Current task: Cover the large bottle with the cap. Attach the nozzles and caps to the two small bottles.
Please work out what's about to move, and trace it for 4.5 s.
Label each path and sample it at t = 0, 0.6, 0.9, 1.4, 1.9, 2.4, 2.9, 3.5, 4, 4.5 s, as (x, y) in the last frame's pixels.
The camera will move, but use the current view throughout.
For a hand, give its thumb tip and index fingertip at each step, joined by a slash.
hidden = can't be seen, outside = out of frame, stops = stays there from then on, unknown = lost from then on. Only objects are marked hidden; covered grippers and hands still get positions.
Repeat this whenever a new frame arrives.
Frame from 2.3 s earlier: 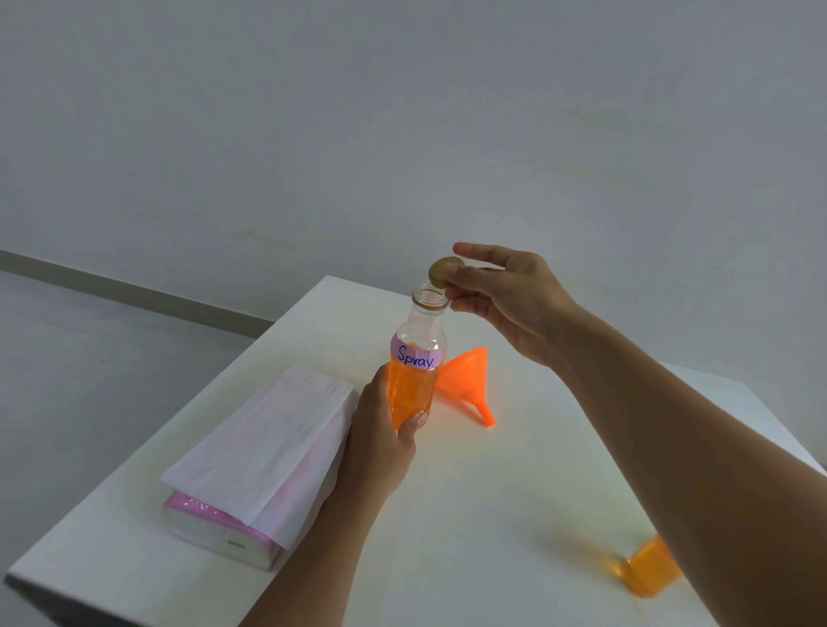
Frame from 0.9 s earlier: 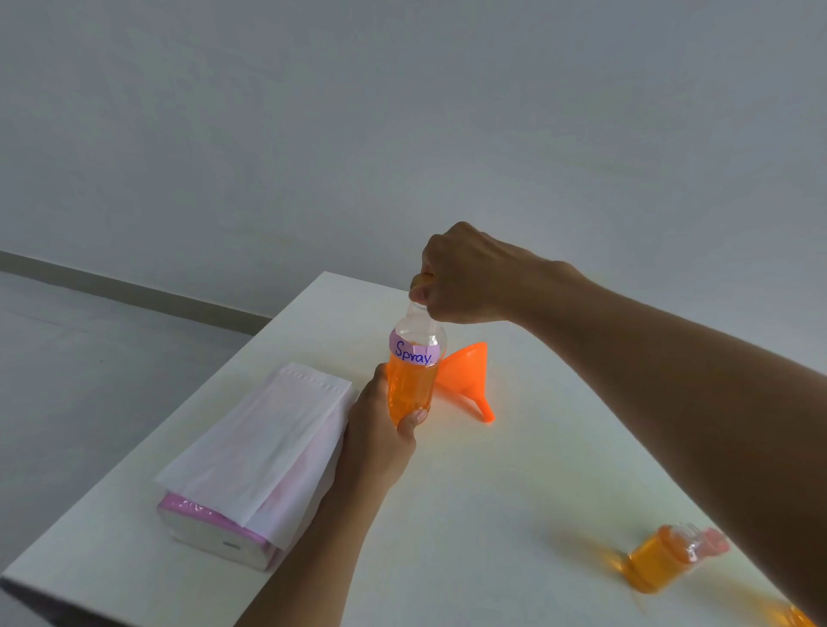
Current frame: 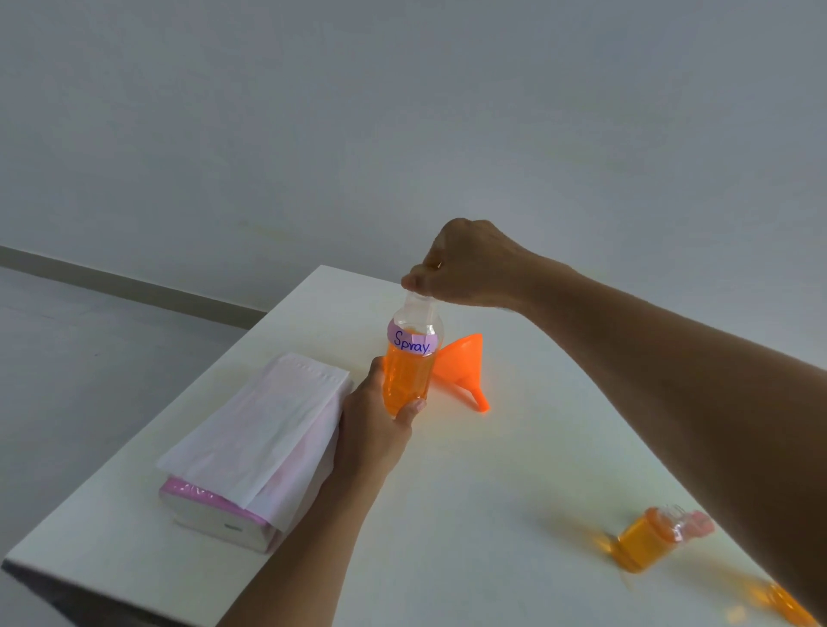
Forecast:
smaller spray bottle: (647, 539) (647, 539) (647, 539) (652, 504) (607, 487) (601, 490) (635, 526) (629, 527) (622, 528) (619, 526)
pink spray nozzle: (698, 525) (698, 525) (698, 525) (702, 521) (724, 507) (823, 499) (719, 522) (723, 529) (702, 540) (695, 528)
clear nozzle cap: hidden hidden hidden hidden hidden outside (753, 521) (754, 529) (740, 528) (726, 527)
left hand: (429, 398)/(394, 363) (475, 478)/(451, 437) (644, 575)/(632, 503) (700, 522)/(667, 482) (656, 513)/(631, 469) (658, 518)/(627, 473) (702, 565)/(679, 513) (698, 568)/(682, 515) (694, 583)/(670, 508) (689, 569)/(660, 506)
right hand: (404, 280)/(430, 273) (731, 395)/(694, 360) (783, 599)/(764, 593) (697, 512)/(705, 520) (727, 508)/(714, 501) (809, 491)/(799, 486) (713, 541)/(701, 501) (721, 545)/(720, 496) (708, 518)/(700, 533) (699, 533)/(698, 536)

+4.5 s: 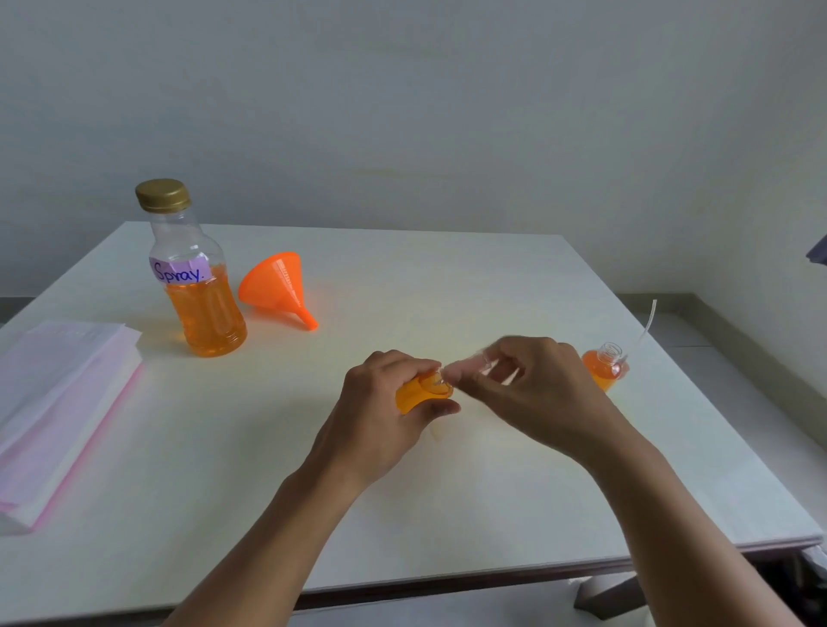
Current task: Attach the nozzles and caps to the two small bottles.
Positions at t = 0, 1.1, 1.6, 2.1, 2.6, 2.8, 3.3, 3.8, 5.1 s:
smaller spray bottle: (421, 390) (442, 387) (467, 389) (443, 396) stops
larger spray bottle: (602, 368) (602, 368) (602, 368) (602, 368) (602, 368) (602, 368) (605, 391) (570, 420) (446, 443)
pink spray nozzle: (463, 370) (486, 369) (479, 346) (452, 351) stops
pale pink spray nozzle: (622, 370) (622, 370) (622, 370) (622, 370) (622, 370) (622, 370) (622, 369) (655, 358) (497, 407)
clear nozzle cap: (481, 361) hidden (484, 333) (453, 339) stops
left hand: (459, 405)/(441, 361) (453, 404)/(446, 365) (396, 393)/(388, 347) (395, 404)/(394, 363) (457, 466)/(467, 455) (547, 449)/(554, 417) (601, 405)/(576, 367) (579, 437)/(562, 394) (458, 463)/(451, 403)
right hand: (453, 372)/(470, 376) (464, 356)/(489, 392) (469, 344)/(471, 355) (437, 356)/(450, 363) (592, 379)/(590, 344) (721, 369)/(709, 346) (603, 371)/(617, 363) (628, 354)/(635, 355) (499, 411)/(482, 394)

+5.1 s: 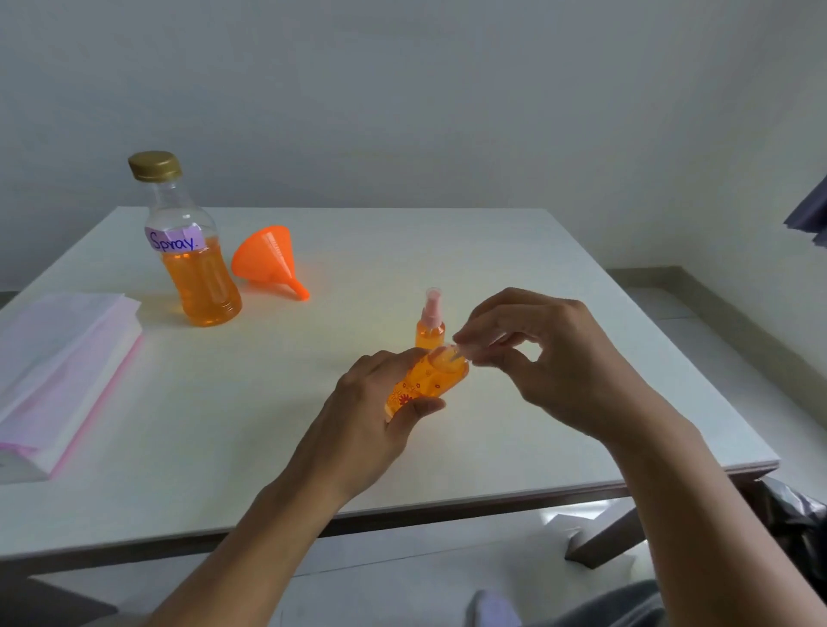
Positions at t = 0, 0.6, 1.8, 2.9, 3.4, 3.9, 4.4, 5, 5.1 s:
larger spray bottle: (428, 380) (463, 393) (483, 395) (496, 383) (539, 400) (536, 346) (518, 341) (514, 351) (517, 357)
pale pink spray nozzle: (473, 345) (511, 372) (537, 369) (525, 333) (539, 324) (550, 300) (526, 302) (534, 317) (543, 324)
clear nozzle cap: hidden hidden (554, 362) (612, 311) (585, 350) (623, 323) (622, 323) (599, 303) (584, 298)
left hand: (441, 402)/(434, 351) (473, 414)/(464, 359) (502, 417)/(486, 362) (525, 405)/(505, 351) (559, 394)/(517, 303) (566, 334)/(551, 277) (544, 324)/(531, 280) (560, 343)/(522, 327) (569, 352)/(529, 337)
right hand: (476, 352)/(460, 336) (495, 359)/(507, 366) (518, 369)/(512, 361) (600, 311)/(597, 289) (560, 356)/(547, 339) (598, 326)/(590, 318) (596, 327)/(587, 316) (590, 309)/(566, 287) (576, 312)/(559, 283)

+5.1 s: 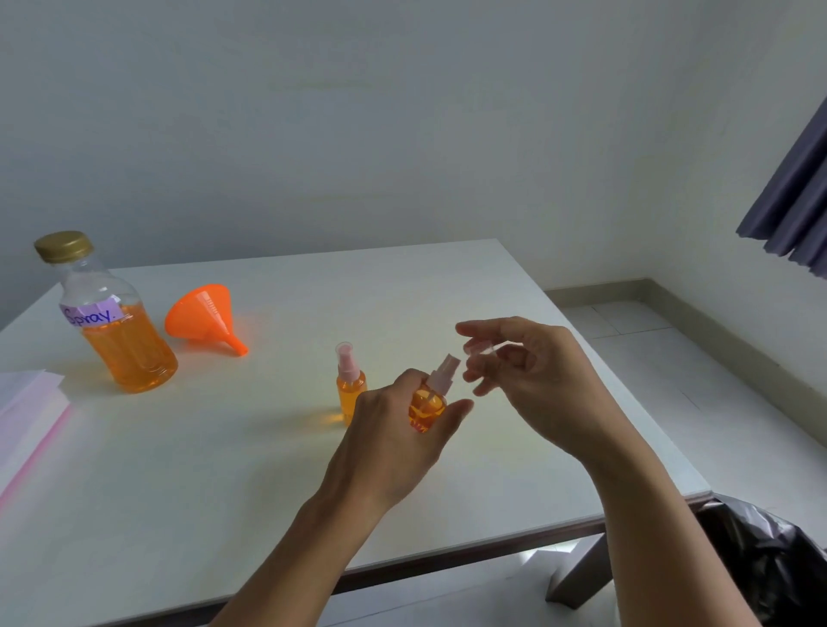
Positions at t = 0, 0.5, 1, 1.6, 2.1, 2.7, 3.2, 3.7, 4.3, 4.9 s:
smaller spray bottle: (350, 394) (350, 394) (350, 394) (350, 394) (350, 394) (350, 394) (351, 390) (340, 393) (327, 387) (324, 391)
larger spray bottle: (425, 408) (414, 413) (300, 417) (86, 395) (86, 403) (97, 403) stops
pink spray nozzle: (348, 363) (348, 363) (348, 363) (348, 363) (348, 363) (348, 363) (365, 358) (336, 352) (320, 353) (326, 351)
pale pink spray nozzle: (443, 375) (439, 391) (302, 374) (61, 350) (66, 359) stops
clear nozzle cap: (479, 346) (450, 385) (305, 361) (53, 338) (60, 347) stops
clear nozzle cap: (345, 350) (345, 350) (345, 350) (345, 350) (345, 350) (345, 350) (367, 348) (428, 333) (427, 355) (428, 358)
left hand: (471, 402)/(440, 386) (447, 420)/(426, 401) (328, 406)/(315, 384) (111, 369)/(86, 361) (121, 376)/(59, 351) (347, 413)/(324, 359) (363, 389)/(367, 355) (349, 378)/(344, 337) (340, 376)/(322, 326) (340, 369)/(332, 327)
right hand: (482, 358)/(461, 331) (446, 383)/(441, 371) (457, 371)/(464, 332) (302, 479)/(282, 472) (316, 485)/(294, 472) (354, 361)/(363, 337) (360, 353)/(356, 359) (409, 331)/(410, 332) (410, 359)/(416, 354) (412, 360)/(417, 356)

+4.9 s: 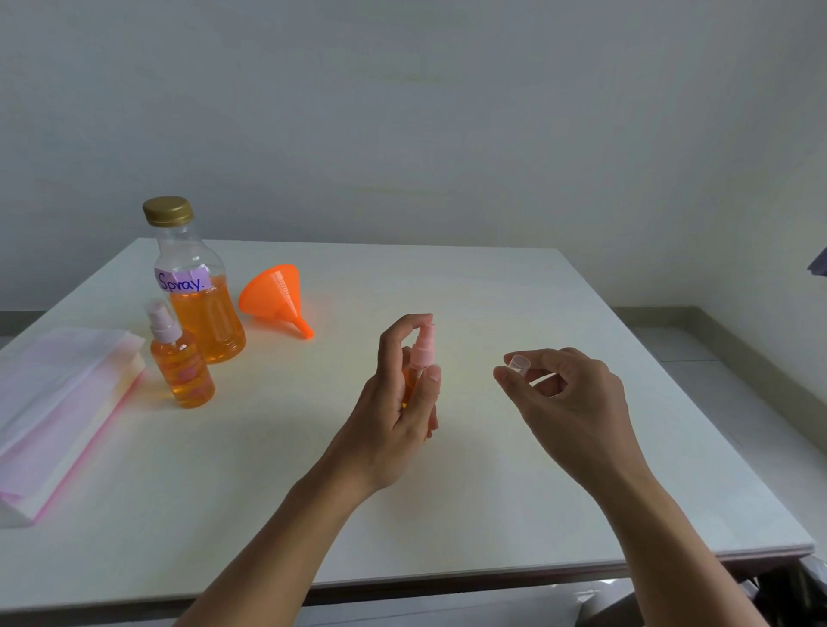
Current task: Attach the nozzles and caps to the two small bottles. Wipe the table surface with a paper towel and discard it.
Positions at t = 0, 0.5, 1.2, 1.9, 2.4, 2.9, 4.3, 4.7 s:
smaller spray bottle: (413, 387) (420, 396) (410, 393) (408, 389) (403, 410) (391, 395) (162, 422) (161, 418)
pink spray nozzle: (424, 345) (431, 348) (424, 357) (424, 362) (426, 380) (409, 378) (142, 382) (140, 380)
clear nozzle cap: (519, 365) (522, 364) (529, 361) (530, 361) (460, 352) (417, 364) (133, 369) (133, 368)
white paper towel: (59, 390) (59, 390) (59, 390) (59, 390) (59, 390) (59, 390) (59, 390) (89, 370)
left hand: (440, 366)/(433, 321) (447, 367)/(436, 327) (445, 374)/(438, 328) (440, 367)/(436, 349) (426, 419)/(407, 378) (406, 414)/(401, 365) (145, 404)/(105, 364) (13, 416)/outside
right hand: (505, 365)/(508, 362) (507, 365)/(511, 361) (515, 363)/(517, 357) (514, 364)/(517, 352) (456, 364)/(455, 335) (430, 363)/(407, 360) (294, 468)/(281, 434) (296, 470)/(283, 442)

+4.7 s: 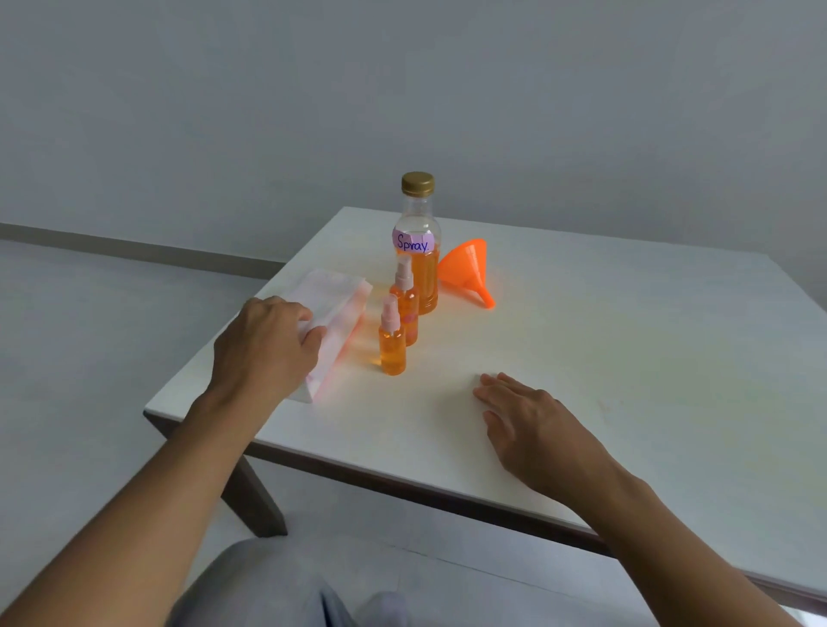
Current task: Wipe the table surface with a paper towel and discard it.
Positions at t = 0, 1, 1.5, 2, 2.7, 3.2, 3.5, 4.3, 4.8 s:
white paper towel: (314, 305) (458, 413) (556, 461) (768, 421) (708, 408) (590, 432) (701, 419) (745, 403) (551, 384)
left hand: (317, 324)/(304, 319) (469, 408)/(504, 401) (584, 395)/(576, 370) (537, 371)/(537, 356) (529, 379)/(532, 355) (521, 375)/(528, 355) (521, 375)/(528, 356) (518, 375)/(527, 352) (514, 373)/(516, 342)
right hand: (492, 414)/(477, 390) (508, 428)/(506, 345) (599, 453)/(591, 439) (794, 376)/(780, 396) (674, 393)/(661, 369) (622, 460)/(584, 419) (746, 450)/(697, 406) (771, 421)/(722, 393) (597, 440)/(554, 397)

